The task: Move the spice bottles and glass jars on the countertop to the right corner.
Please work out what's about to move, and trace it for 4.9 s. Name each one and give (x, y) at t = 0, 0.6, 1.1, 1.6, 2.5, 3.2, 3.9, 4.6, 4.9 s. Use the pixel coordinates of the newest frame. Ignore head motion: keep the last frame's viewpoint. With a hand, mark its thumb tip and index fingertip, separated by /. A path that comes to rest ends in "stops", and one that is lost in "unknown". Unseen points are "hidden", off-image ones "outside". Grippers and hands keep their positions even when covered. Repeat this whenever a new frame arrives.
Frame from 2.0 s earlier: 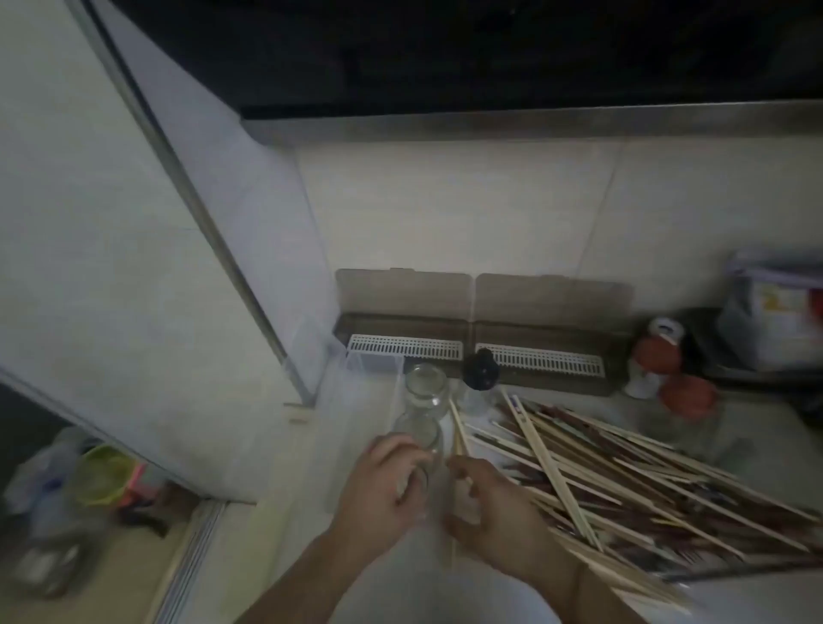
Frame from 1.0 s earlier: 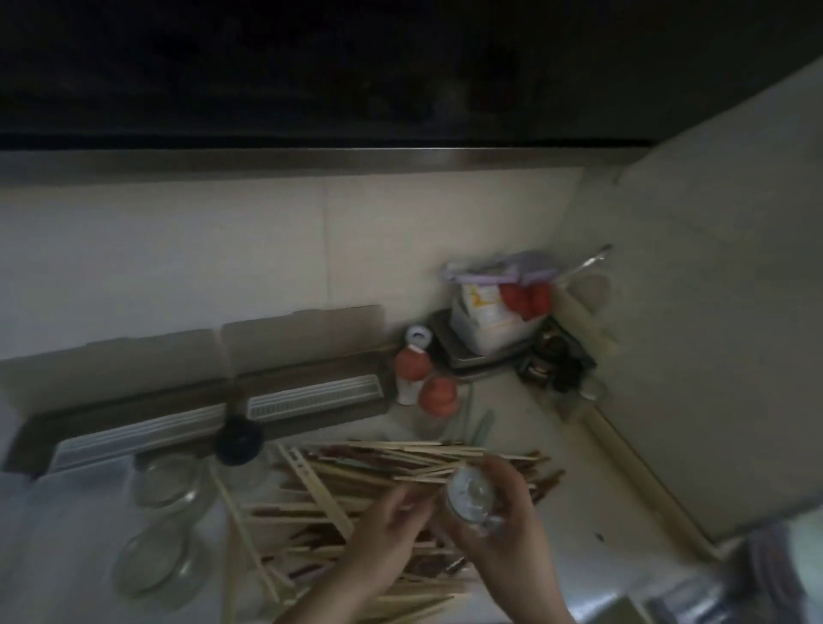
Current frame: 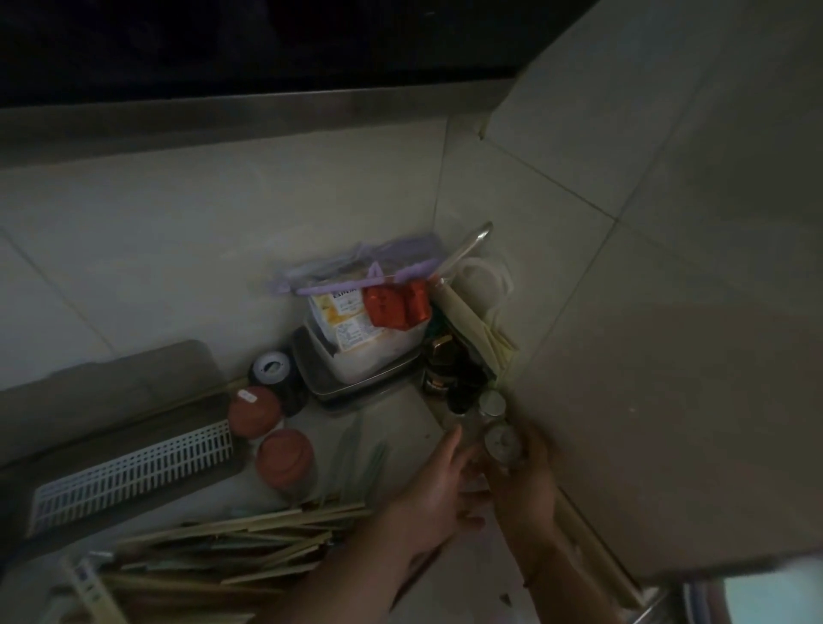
spice jar with red lid: (287, 464) (287, 464) (346, 457) (541, 494) (529, 488) stops
white spice bottle with red lid and white tab: (256, 417) (256, 417) (256, 417) (256, 417) (257, 415) (410, 537) (574, 552) (564, 534) (564, 534)
left hand: (461, 423)/(500, 443) (282, 494)/(293, 481) (264, 493)/(261, 460) (359, 494)/(363, 469) (280, 437)/(246, 396) (429, 596)/(412, 474) outside/(435, 515) outside/(315, 559) outside
right hand: (490, 463)/(517, 425) (309, 510)/(327, 443) (306, 496)/(351, 429) (511, 513)/(548, 476) (501, 546)/(537, 517) (394, 591)/(427, 492) (536, 553)/(594, 532) (489, 590)/outside outside

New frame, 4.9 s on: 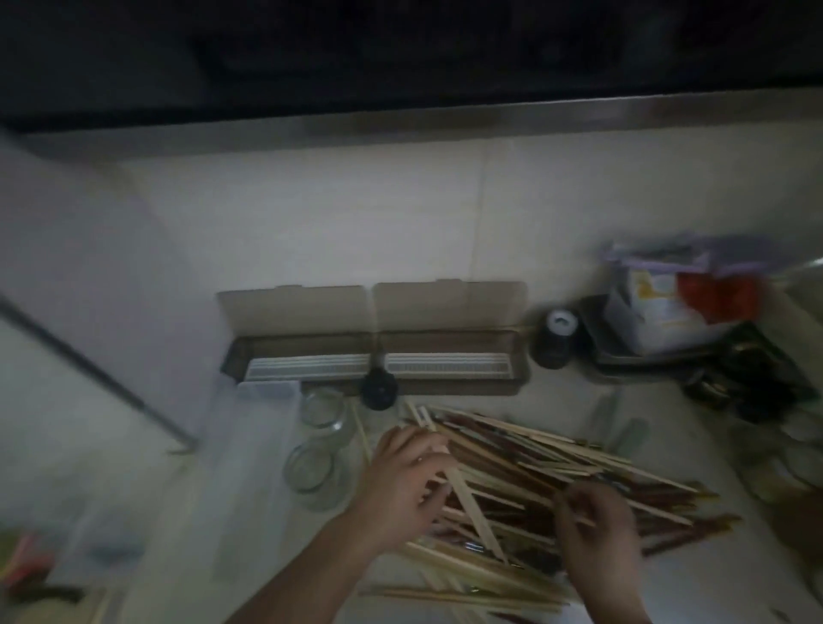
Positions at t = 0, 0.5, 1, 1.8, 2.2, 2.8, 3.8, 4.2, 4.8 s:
clear bottle with black cap: (378, 399) (386, 393) (451, 398) outside outside outside hidden hidden hidden
clear glass jar: (327, 416) (327, 416) (327, 416) (327, 416) (327, 416) (327, 416) (327, 416) (322, 406) (542, 397)
pile of chopsticks: (521, 502) (521, 502) (521, 502) (521, 502) (537, 473) (501, 475) stops
left hand: (451, 486)/(459, 467) (348, 461)/(357, 442) (403, 430)/(391, 381) (721, 571)/(744, 500) (689, 528)/(672, 467) (630, 555)/(626, 513) (314, 453)/(318, 437) (296, 444)/(299, 429) (494, 413)/(493, 386)
right hand: (558, 504)/(565, 498) (362, 413)/(389, 368) (427, 409)/(455, 380) outside outside outside (337, 432)/(335, 399) (319, 429)/(312, 375) (526, 407)/(565, 354)

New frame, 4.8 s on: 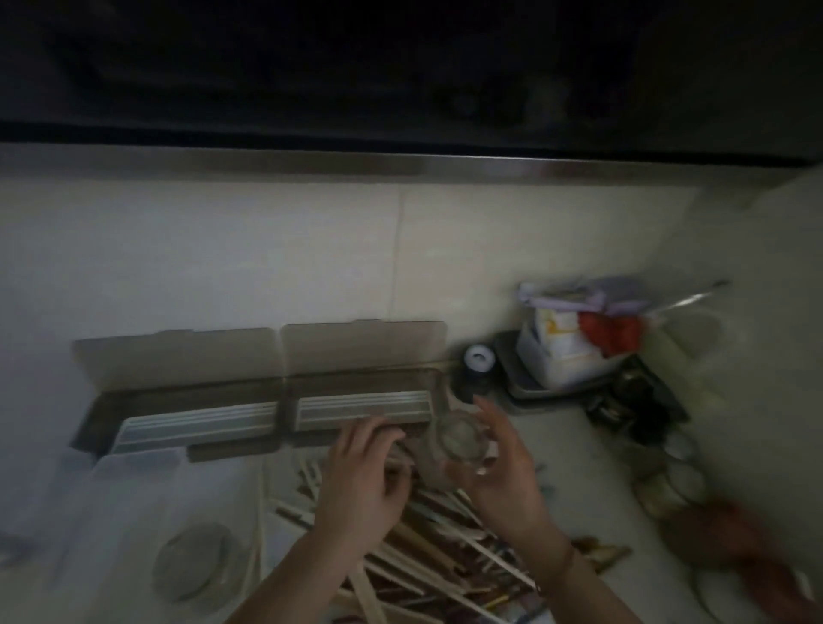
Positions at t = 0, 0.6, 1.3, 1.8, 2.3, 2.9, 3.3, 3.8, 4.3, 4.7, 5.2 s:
clear glass jar: (454, 445) (589, 432) (585, 424) stops
clear glass jar: (203, 567) hidden hidden hidden (277, 552) (227, 547) (431, 537) (622, 488) (613, 468) stops
left hand: (406, 468)/(404, 437) (581, 475)/(592, 435) (574, 476)/(588, 431) (544, 468)/(555, 440) (261, 558)/(281, 482) (217, 604)/(227, 508) (457, 596)/(433, 470) (585, 548)/(585, 480) (613, 536)/(579, 459) (606, 518)/(597, 461) (592, 522)/(589, 469)
right hand: (438, 460)/(473, 398) (572, 434)/(600, 424) (579, 469)/(592, 440) (583, 464)/(590, 448) (273, 575)/(281, 509) (229, 620)/(260, 510) (385, 571)/(435, 499) (584, 496)/(636, 476) (586, 472)/(629, 457) (599, 520)/(619, 491) (617, 523)/(627, 491)

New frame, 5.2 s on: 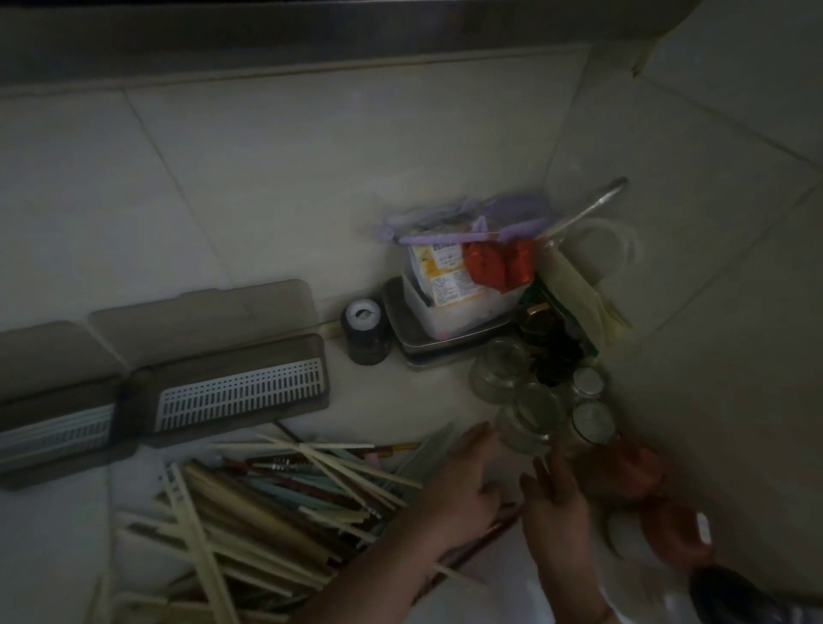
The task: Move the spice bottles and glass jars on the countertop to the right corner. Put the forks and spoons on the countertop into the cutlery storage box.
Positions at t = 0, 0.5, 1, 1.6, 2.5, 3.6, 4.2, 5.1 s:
pile of chopsticks: (283, 521) (283, 521) (267, 575) (302, 560) (251, 569) (175, 578) stops
small metal fork: hidden hidden (289, 475) (295, 469) (304, 461) (177, 448) (213, 390) (181, 419)
metal fork: hidden hidden hidden hidden hidden (148, 478) (180, 476) (217, 473)
left hand: (492, 484)/(496, 423) (197, 556)/(227, 515) (190, 603)/(207, 531) (278, 553)/(278, 511) (244, 580)/(264, 536) (190, 479)/(211, 480) (154, 470)/(147, 418) (146, 485)/(142, 422)
right hand: (526, 478)/(539, 441) (342, 563)/(333, 552) (300, 572)/(332, 534) (322, 508)/(341, 498) (327, 446)/(322, 456) (195, 462)/(170, 472) (239, 377)/(229, 382) (233, 466)/(234, 471)

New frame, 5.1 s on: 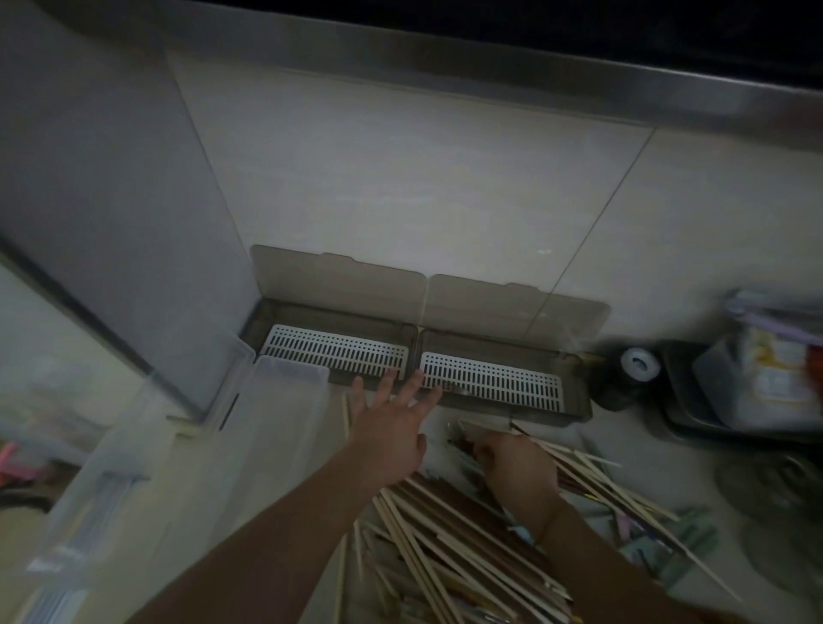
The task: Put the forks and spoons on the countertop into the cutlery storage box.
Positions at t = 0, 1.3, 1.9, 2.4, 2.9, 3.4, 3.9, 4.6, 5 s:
metal fork: (469, 446) (521, 332) (484, 377) (476, 384) stops
metal fork with pink handle: (523, 478) (523, 478) (523, 478) (520, 480) (550, 452) (529, 318) (480, 376) (502, 396) (502, 396)
metal table knife: hidden hidden hidden hidden (546, 514) (546, 514) (546, 514) (518, 501) (523, 498)
left hand: (427, 430)/(438, 377) (405, 418)/(432, 376) (409, 421)/(432, 377) (416, 425)/(432, 377) stops
right hand: (483, 447)/(476, 450) (522, 350)/(516, 346) (516, 379)/(510, 375) (516, 475)/(517, 464) (555, 442)/(552, 444) (532, 316)/(523, 297) (506, 366)/(496, 372) (540, 503)/(537, 497) (536, 501)/(532, 496)

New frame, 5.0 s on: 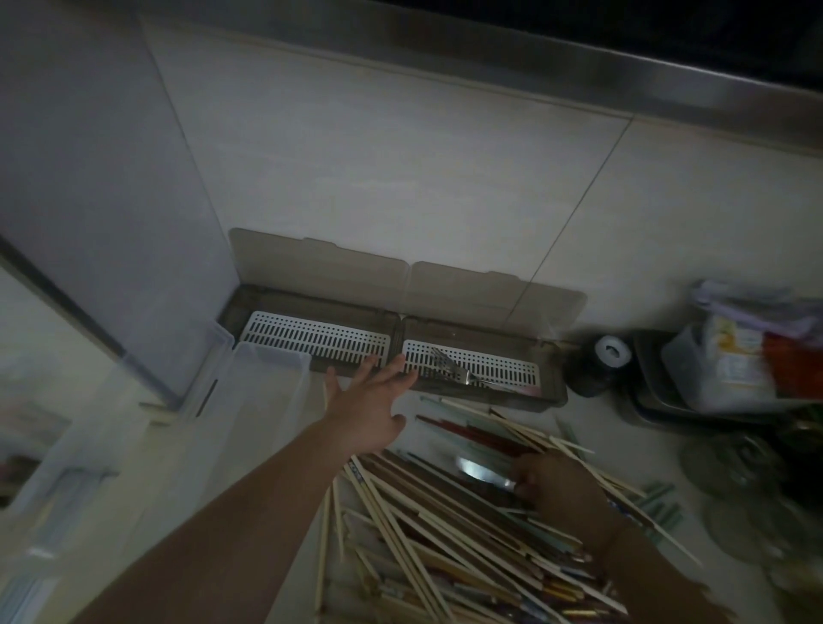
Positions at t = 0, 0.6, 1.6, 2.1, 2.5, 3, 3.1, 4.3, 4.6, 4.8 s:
metal table knife: (502, 480) (494, 329) (509, 370) stops
metal spoon: hidden (484, 484) (484, 484) (495, 492) (488, 488) (500, 363) (491, 351) (485, 373) stops
left hand: (405, 413)/(414, 364) (403, 414)/(414, 365) (403, 415)/(415, 366) (404, 415)/(415, 364) (402, 416)/(415, 365) (402, 416)/(414, 364) (402, 416)/(414, 365) (423, 442)/(421, 376) (476, 580)/(479, 574) (467, 591)/(469, 588)
right hand: (514, 483)/(510, 478) (514, 345)/(500, 338) (502, 416)/(498, 415) (505, 485)/(496, 483) (490, 482)/(487, 481) (509, 375)/(512, 389) (505, 356)/(500, 362) (589, 560)/(585, 550) outside outside/(549, 614)

